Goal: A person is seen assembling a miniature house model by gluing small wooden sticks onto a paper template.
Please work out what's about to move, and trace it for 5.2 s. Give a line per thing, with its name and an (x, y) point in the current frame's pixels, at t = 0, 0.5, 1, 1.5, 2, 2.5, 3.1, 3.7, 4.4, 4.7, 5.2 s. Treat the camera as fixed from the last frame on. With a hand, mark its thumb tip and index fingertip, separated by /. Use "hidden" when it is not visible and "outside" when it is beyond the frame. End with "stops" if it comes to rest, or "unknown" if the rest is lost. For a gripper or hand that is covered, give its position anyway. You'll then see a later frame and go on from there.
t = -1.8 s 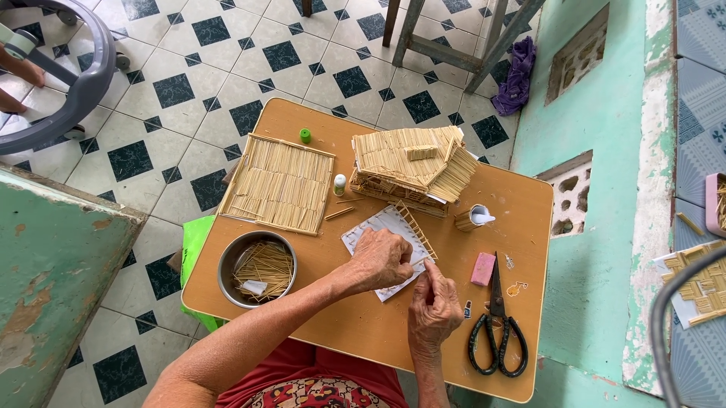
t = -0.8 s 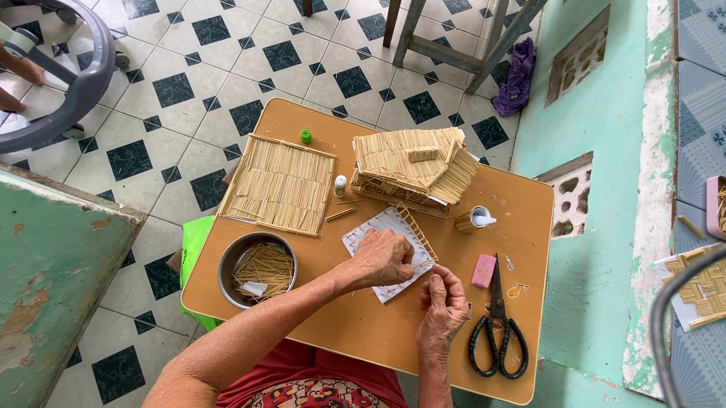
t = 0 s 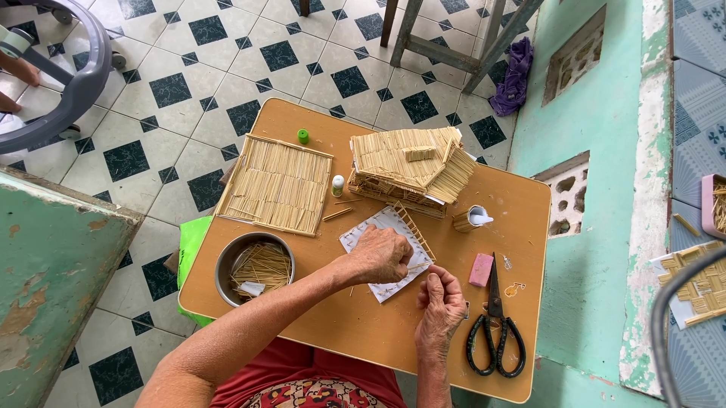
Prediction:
thin wooden stick: (419, 265) (421, 264) (422, 265) (422, 266) (422, 262) (422, 262) (422, 262) (421, 262) (423, 260) (427, 258) (432, 254)
left hand: (394, 264)/(397, 272) (398, 261)/(400, 270) (399, 260)/(401, 270) (400, 262)/(403, 271) (402, 264)/(404, 270) (401, 264)/(404, 271) (401, 263)/(402, 269) (399, 263)/(399, 270) (401, 262)/(402, 271) (403, 263)/(406, 271) (411, 263)/(414, 269)
right hand: (433, 276)/(431, 270) (432, 275)/(429, 267) (435, 269)/(431, 267) (437, 269)/(435, 268) (462, 266)/(462, 268) (454, 264)/(457, 265) stops

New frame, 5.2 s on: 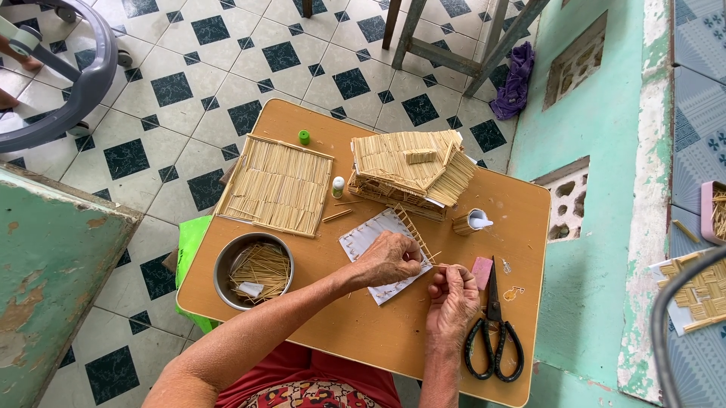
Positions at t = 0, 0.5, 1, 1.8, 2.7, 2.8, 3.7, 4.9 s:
thin wooden stick: (431, 257) (432, 260) (430, 260) (418, 265) (429, 254) (431, 255) (425, 265) (427, 269)
left hand: (410, 266)/(413, 271) (411, 268)/(412, 274) (409, 268)/(412, 274) (395, 264)/(399, 271) (411, 263)/(412, 270) (411, 265)/(412, 272) (403, 271)/(406, 279) (404, 274)/(405, 284)
right hand: (452, 267)/(453, 269) (449, 268)/(452, 268) (453, 268)/(455, 271) (451, 268)/(453, 270) (444, 269)/(446, 269) (443, 269)/(444, 268) (439, 273)/(438, 269) (427, 271)/(420, 279)

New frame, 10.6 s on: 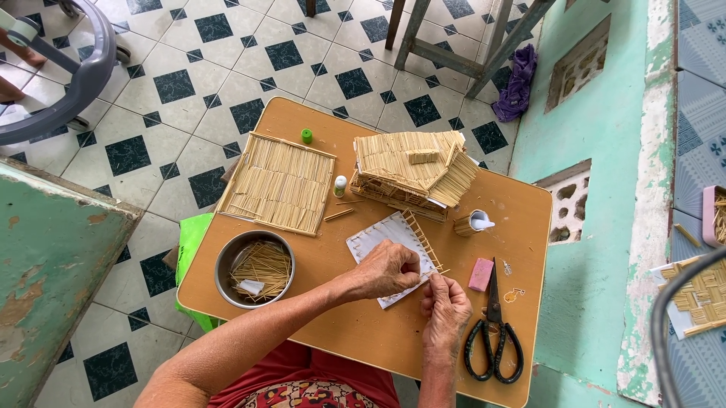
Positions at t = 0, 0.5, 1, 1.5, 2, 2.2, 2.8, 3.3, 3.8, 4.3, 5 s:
thin wooden stick: (430, 272) (430, 271) (430, 271) (433, 272) (433, 272) (433, 272) (431, 271) (435, 267) (447, 259) (419, 246) (376, 271)
thin wooden stick: (441, 273) (434, 272) (434, 271) (434, 273) (434, 273) (434, 273) (435, 274) (440, 275) (450, 263) stops
left hand: (409, 275)/(411, 284) (409, 274)/(409, 282) (408, 274)/(408, 282) (411, 274)/(411, 284) (410, 274)/(411, 284) (411, 274)/(412, 283) (411, 275)/(411, 282) (415, 273)/(413, 281) (424, 268)/(427, 276) (405, 257)/(404, 265) (366, 279)/(364, 283)
right hand: (435, 275)/(432, 281) (430, 273)/(427, 281) (430, 273)/(428, 281) (432, 274)/(429, 281) (432, 274)/(429, 280) (432, 275)/(430, 281) (430, 275)/(428, 283) (434, 276)/(430, 283) (457, 268)/(453, 266) (454, 268)/(461, 268) (444, 272)/(454, 275)

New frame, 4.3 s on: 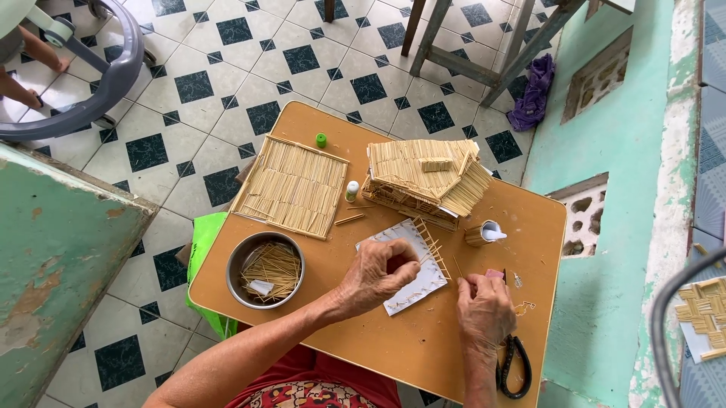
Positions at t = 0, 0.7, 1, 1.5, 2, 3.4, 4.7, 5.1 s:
thin wooden stick: (429, 255) (384, 278) (370, 282) (361, 280) stops
thin wooden stick: (458, 269) (455, 269) (449, 276) (461, 273) (457, 272) (445, 256) (442, 261) (441, 262)
left hand: (414, 265)/(413, 273) (373, 286)/(371, 289) (363, 290)/(361, 292) (355, 287)/(352, 291) stops
right hand: (462, 278)/(469, 279) (453, 282)/(462, 285) (459, 286)/(457, 289) (469, 283)/(475, 292) (463, 284)/(464, 283) (451, 269)/(453, 276) stops

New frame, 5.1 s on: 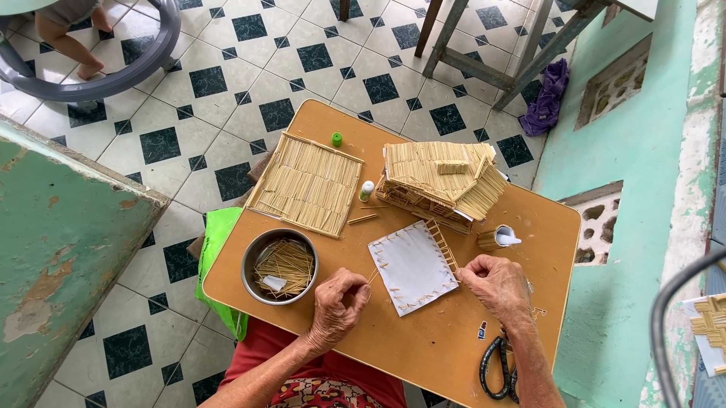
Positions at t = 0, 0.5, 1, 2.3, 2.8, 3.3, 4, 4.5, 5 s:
thin wooden stick: (453, 264) (453, 266) (460, 266) (464, 269) (471, 272) (470, 269) (483, 268) (464, 257) (454, 256)
right hand: (460, 272)/(465, 279) (460, 272)/(465, 280) (469, 268)/(471, 276) (472, 284)/(471, 289) (485, 284)/(487, 290) (473, 276)/(478, 281) (487, 280)/(486, 265) (466, 263)/(468, 269) (459, 263)/(461, 271)

